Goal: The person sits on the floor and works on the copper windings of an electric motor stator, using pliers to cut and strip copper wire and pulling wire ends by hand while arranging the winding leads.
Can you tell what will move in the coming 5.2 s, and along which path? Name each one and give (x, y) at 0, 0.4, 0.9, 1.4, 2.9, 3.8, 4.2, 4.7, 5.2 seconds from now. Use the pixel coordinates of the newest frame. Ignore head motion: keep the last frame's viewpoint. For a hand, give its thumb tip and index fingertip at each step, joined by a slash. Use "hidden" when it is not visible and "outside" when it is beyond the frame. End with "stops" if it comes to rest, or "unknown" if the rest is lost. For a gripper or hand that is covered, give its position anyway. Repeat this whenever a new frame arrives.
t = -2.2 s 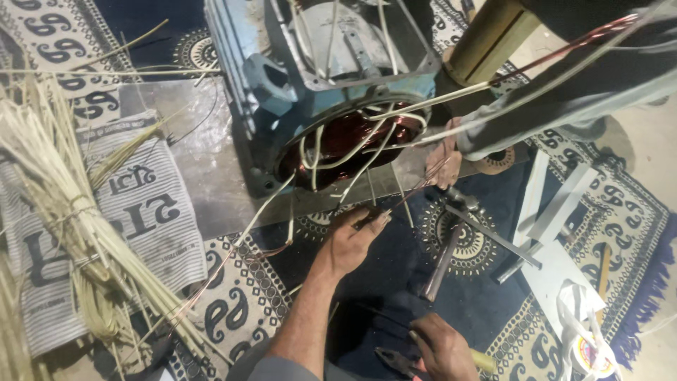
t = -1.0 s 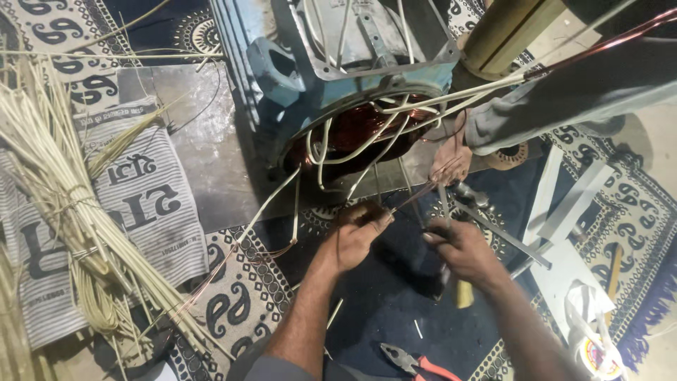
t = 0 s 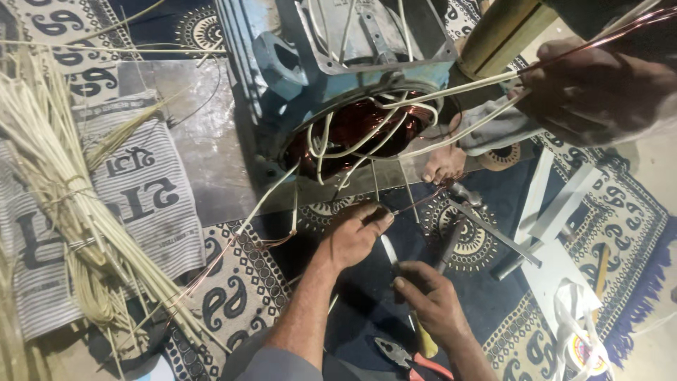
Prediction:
knife with yellow handle: (410, 298) (411, 281) (405, 269) (411, 300) (422, 255) (481, 318) (391, 285) (410, 306) (463, 273)
sleeved copper wire lead: (407, 207) (407, 209) (392, 228) (398, 236) (398, 233) (407, 238) (406, 231) (408, 238) (394, 211)
left hand: (387, 218)/(386, 216) (391, 219)/(390, 221) (375, 234)/(381, 223) (390, 236)/(384, 222) (385, 233)/(385, 230) (391, 236)/(385, 226) (386, 234)/(384, 229) (392, 239)/(388, 235) (376, 218)/(382, 227)
right hand: (397, 282)/(396, 270) (401, 254)/(394, 245) (392, 237)/(392, 232) (423, 245)/(421, 251) (416, 245)/(417, 240) (493, 275)/(491, 275) (393, 233)/(391, 228) (413, 261)/(420, 250) (462, 260)/(463, 244)

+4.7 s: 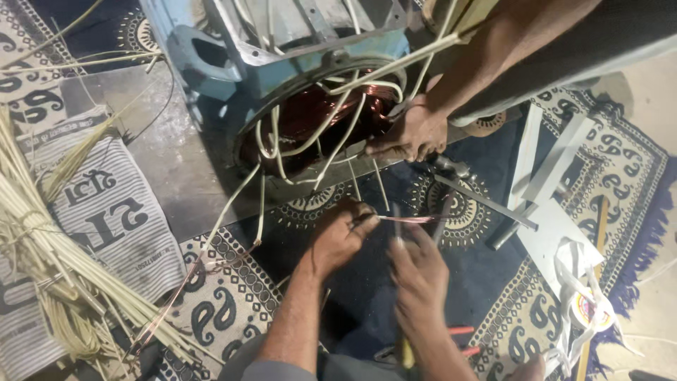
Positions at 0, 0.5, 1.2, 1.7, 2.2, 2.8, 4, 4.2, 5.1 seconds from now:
knife with yellow handle: (403, 288) (453, 248) (459, 245) (463, 243) (383, 227) (387, 260) (435, 220) (463, 233) (414, 217)
sleeved copper wire lead: (394, 219) (376, 193) (380, 195) (388, 206) (365, 208) (373, 208) (371, 212) (365, 201) (363, 202)
left hand: (376, 223)/(373, 219) (359, 203)/(367, 211) (357, 202)/(364, 210) (366, 209)/(377, 212) (363, 207)/(373, 206) (370, 210)/(374, 218) (349, 202)/(347, 219) (348, 199)/(347, 208) (348, 193)/(349, 203)
right hand: (400, 243)/(408, 229) (449, 234)/(450, 217) (446, 219)/(446, 200) (442, 232)/(438, 231) (373, 205)/(375, 201) (380, 211)/(380, 206) (424, 230)/(423, 197) (427, 237)/(424, 195) (384, 221)/(380, 194)

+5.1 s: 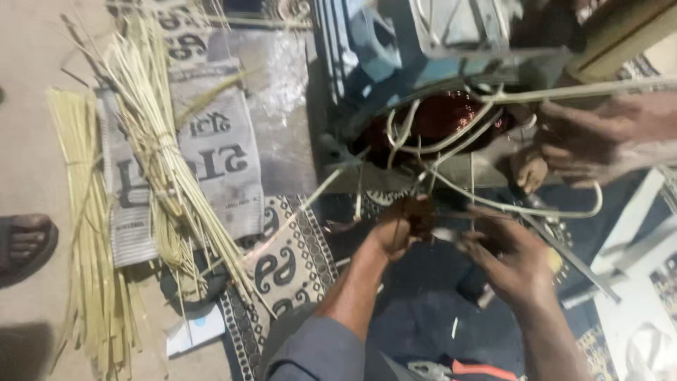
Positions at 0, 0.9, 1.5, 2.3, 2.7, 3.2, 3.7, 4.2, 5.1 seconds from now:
knife with yellow handle: (499, 248) (492, 233) (513, 339) (540, 339) (499, 313) (501, 303) (536, 276) (610, 314) (596, 328)
sleeved copper wire lead: (444, 216) (448, 216) (462, 233) (469, 249) (466, 245) (459, 252) (462, 249) (459, 253) (458, 216)
left hand: (431, 203)/(428, 212) (424, 198)/(429, 212) (438, 230)/(447, 226) (454, 237)/(460, 233) (447, 234)/(451, 230) (447, 232)/(453, 227) (440, 230)/(450, 223) (443, 234)/(451, 229) (444, 201)/(451, 201)
right hand: (465, 241)/(468, 214) (445, 227)/(451, 214) (514, 304)/(510, 285) (509, 309)/(541, 290) (478, 275)/(520, 262) (470, 286)/(484, 261) (460, 251)/(477, 230) (503, 314)/(514, 307) (521, 304)/(520, 275)

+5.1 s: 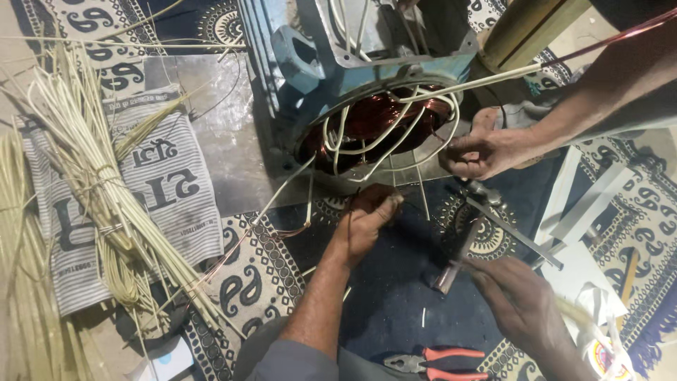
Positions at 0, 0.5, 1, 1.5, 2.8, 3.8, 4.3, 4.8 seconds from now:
knife with yellow handle: (534, 294) (455, 211) (490, 237) (476, 256) (447, 296) (478, 335) (490, 327) (511, 294)
sleeved copper wire lead: (408, 212) (408, 217) (417, 210) (430, 222) (436, 236) (436, 239) (424, 235) (407, 264)
left hand: (393, 199)/(400, 198) (392, 226)/(408, 216) (402, 213)/(407, 204) (410, 223)/(418, 219) (416, 230)/(416, 224) (408, 237)/(417, 224) (403, 225)/(409, 223) (398, 230)/(388, 208)
right hand: (471, 284)/(467, 258) (407, 220)/(410, 202) (459, 241)/(471, 211) (455, 235)/(458, 229) (455, 247)/(453, 247) (514, 272)/(507, 275) (506, 280)/(493, 268) (487, 265)/(485, 257)

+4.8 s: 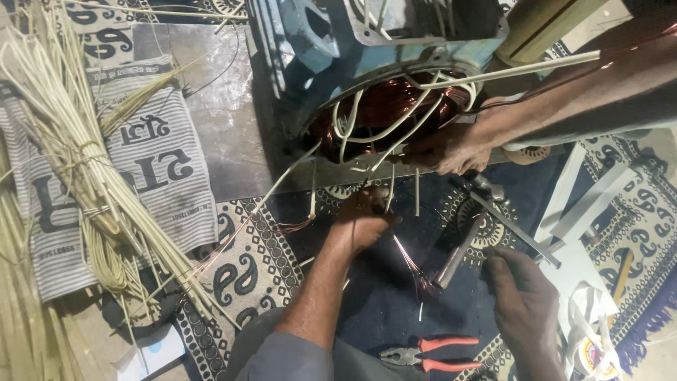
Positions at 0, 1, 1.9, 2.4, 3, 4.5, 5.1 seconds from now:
knife with yellow handle: (513, 291) (562, 281) (535, 305) (489, 285) (463, 273) (467, 284) (448, 277)
sleeved copper wire lead: (406, 256) (407, 248) (417, 254) (407, 249) (411, 236) (439, 210) (423, 218)
left hand: (400, 221)/(390, 198) (410, 219)/(403, 201) (418, 219)/(417, 203) (412, 215)/(416, 203) (412, 201)/(412, 185) (416, 215)/(417, 208) (419, 220)/(417, 213)
right hand: (491, 261)/(488, 252) (439, 302)/(453, 297) (436, 298)/(453, 294) (414, 273)/(420, 272) (436, 254)/(452, 252) (466, 219)/(463, 211) (439, 216)/(438, 210)

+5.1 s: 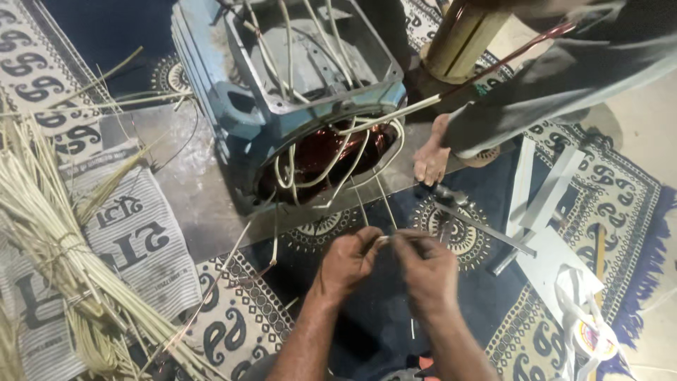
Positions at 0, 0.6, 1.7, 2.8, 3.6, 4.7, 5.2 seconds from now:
knife with yellow handle: (423, 291) (404, 310) (439, 292) (461, 274) (460, 232) (458, 290) (457, 303)
sleeved copper wire lead: (389, 239) (384, 239) (399, 245) (360, 224) (396, 224) (335, 221) (321, 224)
left hand: (386, 242)/(384, 235) (385, 243)/(386, 236) (384, 249)/(390, 236) (362, 225)/(372, 228) (383, 233)/(383, 232) (353, 226)/(366, 228) (351, 230)/(371, 228)
right hand: (402, 235)/(402, 229) (390, 238)/(392, 235) (427, 274)/(437, 254) (437, 257)/(429, 244) (429, 214)/(426, 204) (438, 281)/(439, 267) (436, 292)/(429, 278)

